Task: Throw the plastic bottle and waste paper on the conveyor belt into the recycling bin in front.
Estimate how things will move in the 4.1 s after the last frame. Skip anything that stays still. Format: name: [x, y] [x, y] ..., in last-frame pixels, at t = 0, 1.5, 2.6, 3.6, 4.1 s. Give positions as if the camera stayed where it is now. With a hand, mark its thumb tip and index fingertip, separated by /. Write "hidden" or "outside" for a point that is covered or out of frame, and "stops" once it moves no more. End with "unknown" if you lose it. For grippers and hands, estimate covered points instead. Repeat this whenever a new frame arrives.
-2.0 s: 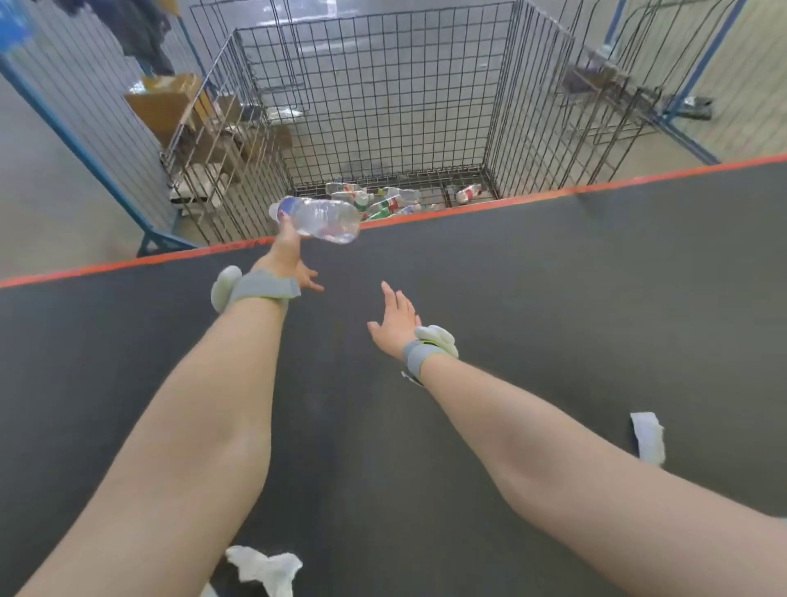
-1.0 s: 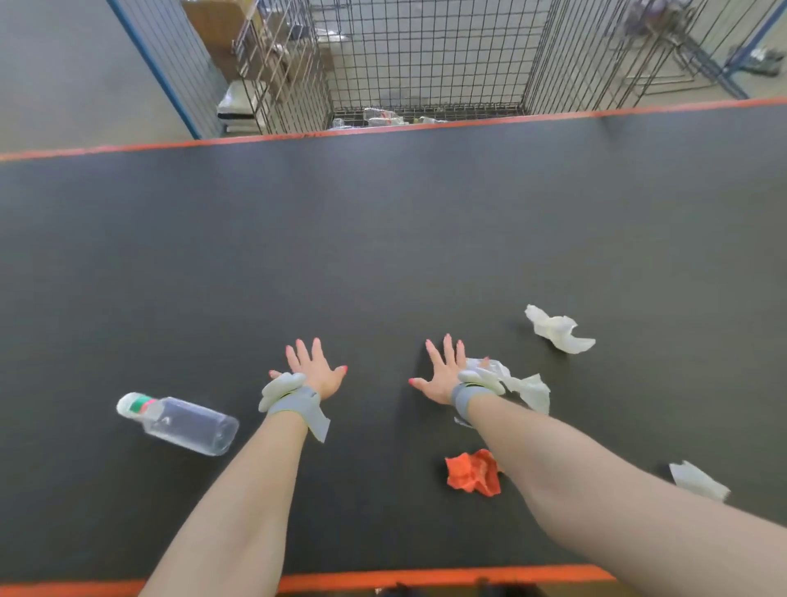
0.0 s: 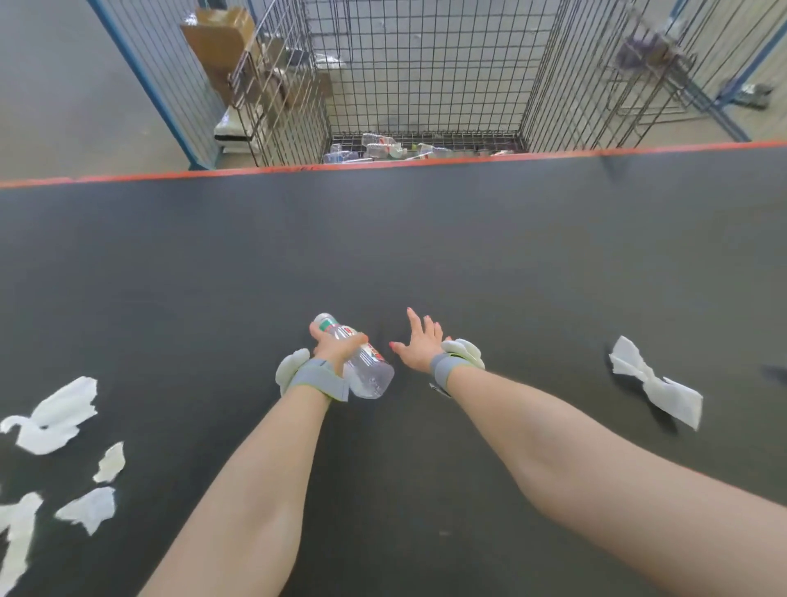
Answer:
water bottle with red and white label: hidden [69, 415] [294, 319] [358, 274] [398, 135]
clear square bottle with white cap: hidden outside outside [408, 312] [377, 104]
left hand: [365, 335]/[313, 327] [348, 439]/[322, 418] [310, 357]/[292, 321] [367, 294]/[352, 268] [350, 204]/[327, 199]
right hand: [393, 341]/[411, 308] [396, 472]/[404, 422] [354, 397]/[370, 345] [437, 291]/[436, 297] [368, 201]/[391, 200]

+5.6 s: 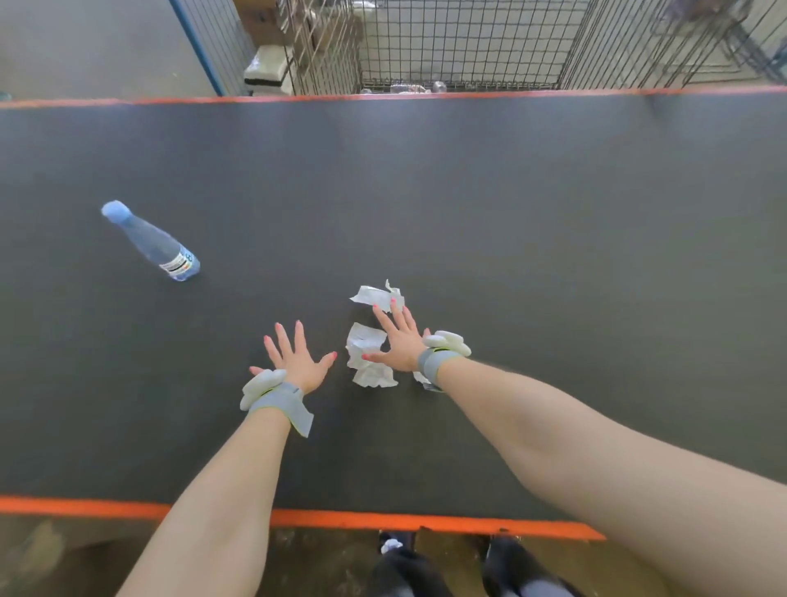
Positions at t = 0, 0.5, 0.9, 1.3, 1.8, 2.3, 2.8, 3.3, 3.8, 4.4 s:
tapered blue-tinted bottle: [153, 243] [153, 243] [365, 200] [420, 36] hidden hidden hidden hidden hidden hidden
dark blue sports drink bottle: hidden hidden hidden hidden [167, 222] [167, 222] [167, 222] [415, 236] [440, 52] hidden
left hand: [333, 352]/[296, 324] [324, 289]/[273, 269] [387, 204]/[362, 220] [415, 17]/[410, 76] [410, 188]/[379, 183] [384, 309]/[360, 287] [333, 268]/[309, 244] [362, 249]/[335, 230] [390, 185]/[368, 168] [373, 289]/[350, 277]
right hand: [363, 356]/[374, 306] [389, 307]/[394, 272] [415, 249]/[429, 221] [452, 130]/[471, 124] [433, 185]/[451, 169] [439, 311]/[454, 277] [379, 294]/[399, 265] [397, 245]/[427, 211] [416, 102]/[448, 94] [426, 299]/[458, 259]

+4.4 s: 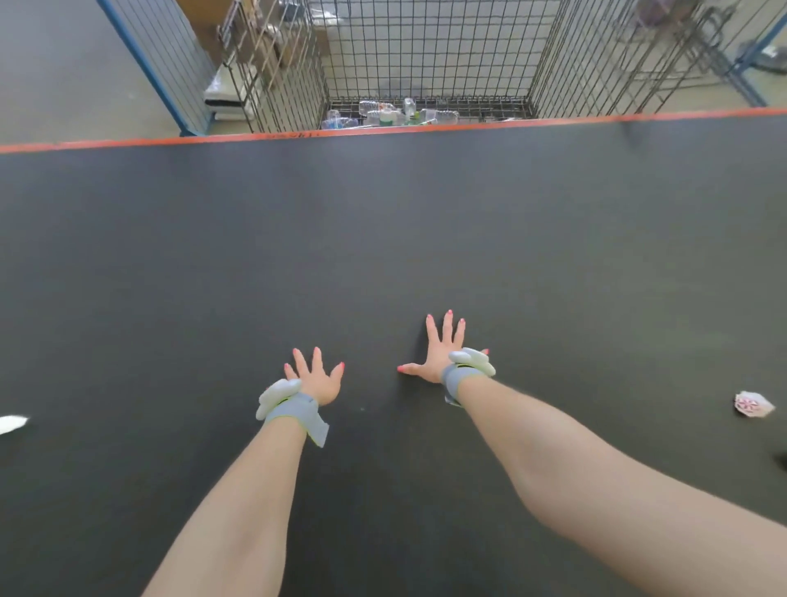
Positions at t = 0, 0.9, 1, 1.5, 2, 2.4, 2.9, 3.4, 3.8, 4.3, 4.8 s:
water bottle with blue cap and label: hidden hidden hidden hidden hidden hidden outside outside outside [159, 442] [322, 298]
left hand: [338, 364]/[312, 348] [267, 436]/[243, 371] [283, 444]/[259, 390] [302, 415]/[272, 367] [274, 433]/[232, 396] [221, 492]/[173, 444] [182, 502]/[127, 457] [271, 442]/[257, 402] [257, 430]/[229, 384] [191, 470]/[156, 423] [341, 288]/[300, 281]
right hand: [398, 370]/[431, 319] [363, 412]/[382, 349] [357, 412]/[377, 348] [360, 432]/[345, 391] [350, 410]/[348, 364] [328, 437]/[324, 385] [299, 448]/[295, 395] [296, 452]/[289, 393] [360, 427]/[345, 375] [332, 408]/[316, 354] [385, 309]/[389, 261]

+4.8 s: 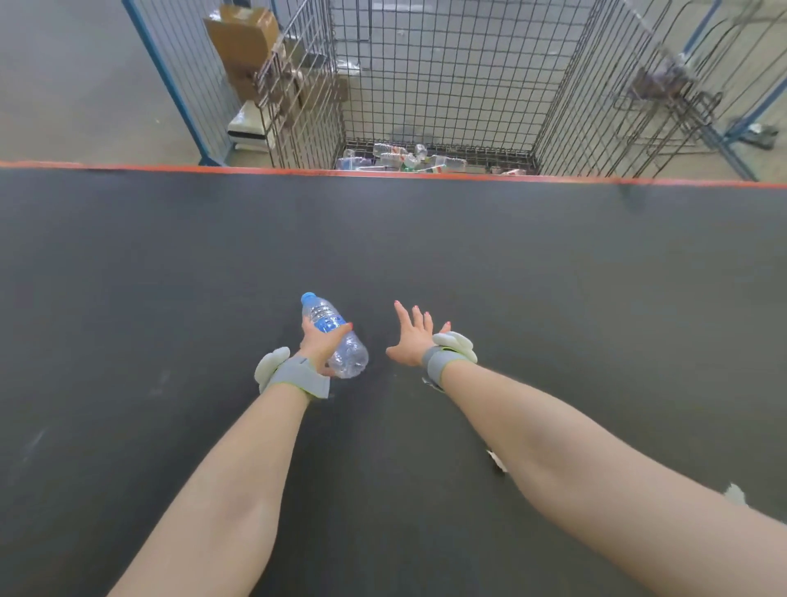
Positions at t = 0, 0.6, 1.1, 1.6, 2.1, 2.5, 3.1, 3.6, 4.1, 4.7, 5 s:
water bottle with blue cap and label: [334, 336] [404, 140] hidden hidden hidden hidden hidden hidden hidden hidden hidden
crushed bottle with red label: hidden hidden hidden [77, 481] [77, 481] [316, 439] [413, 220] hidden hidden hidden hidden
left hand: [352, 326]/[312, 316] [372, 247]/[339, 244] [328, 408]/[300, 379] [325, 439]/[308, 402] [183, 474]/[156, 442] [235, 459]/[209, 431] [356, 284]/[335, 258] [321, 351]/[303, 327] [308, 439]/[293, 405] [246, 498]/[215, 457] [194, 500]/[154, 454]
right hand: [393, 350]/[401, 303] [406, 253]/[430, 228] [387, 422]/[413, 379] [385, 441]/[413, 390] [300, 476]/[327, 412] [318, 477]/[333, 404] [398, 232]/[430, 205] [343, 345]/[366, 304] [382, 425]/[400, 385] [339, 500]/[349, 425] [328, 485]/[331, 427]

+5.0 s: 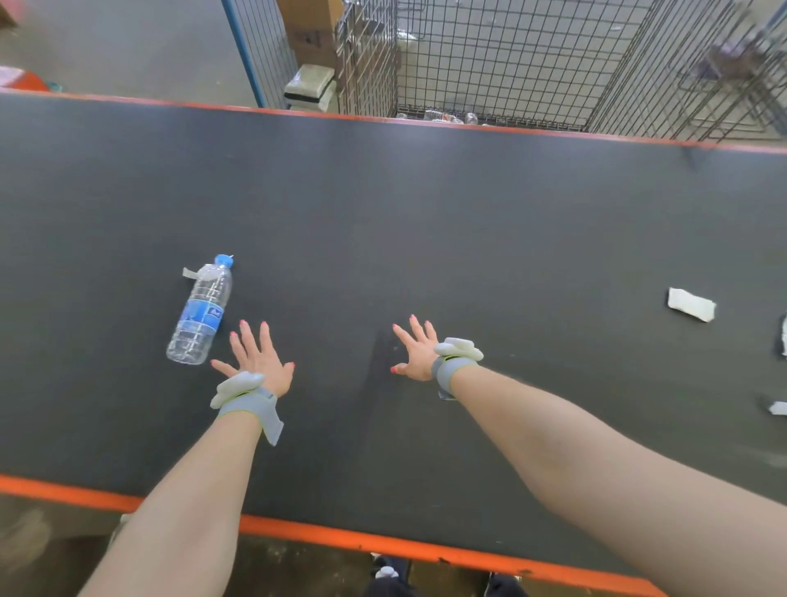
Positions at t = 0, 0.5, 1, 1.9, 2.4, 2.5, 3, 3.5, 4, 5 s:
water bottle with blue cap and label: [202, 311] [365, 223] [494, 68] hidden hidden hidden hidden hidden hidden hidden
water bottle with blue cap and label: hidden hidden hidden [310, 277] [310, 277] [310, 277] [291, 312] [383, 249] [477, 78] hidden
left hand: [288, 363]/[259, 323] [337, 321]/[310, 282] [472, 140]/[430, 133] [409, 309]/[390, 285] [373, 305]/[365, 270] [356, 308]/[351, 267] [294, 310]/[283, 290] [367, 264]/[356, 243] [439, 176]/[426, 165] [422, 328]/[411, 297]
right hand: [394, 370]/[396, 327] [417, 323]/[418, 288] [471, 207]/[481, 184] [470, 320]/[494, 286] [426, 337]/[444, 292] [405, 337]/[425, 284] [310, 356]/[318, 287] [397, 290]/[400, 255] [457, 123]/[485, 112] [480, 321]/[495, 288]

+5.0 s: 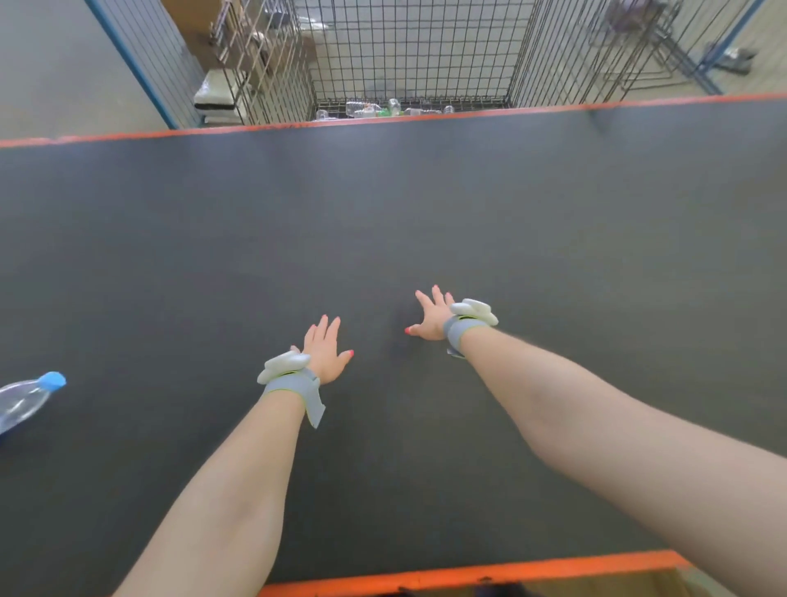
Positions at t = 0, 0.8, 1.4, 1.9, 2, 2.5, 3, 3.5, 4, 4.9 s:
water bottle with blue cap and label: [21, 401] [229, 388] [318, 324] [386, 96] [390, 87] hidden hidden hidden hidden hidden
purple-label drink bottle: hidden hidden hidden hidden hidden [67, 421] [67, 421] [227, 427] [305, 311] [411, 76]
left hand: [349, 350]/[334, 319] [230, 374]/[215, 349] [293, 313]/[279, 296] [339, 198]/[321, 186] [347, 210]/[328, 197] [334, 348]/[299, 324] [326, 358]/[309, 331] [241, 449]/[245, 379] [319, 330]/[287, 315] [347, 217]/[321, 205]
right hand: [410, 329]/[421, 292] [309, 403]/[292, 336] [346, 341]/[349, 307] [372, 110]/[402, 125] [373, 137]/[400, 140] [352, 348]/[377, 301] [366, 347]/[384, 315] [320, 394]/[330, 341] [384, 301]/[397, 277] [376, 201]/[388, 185]

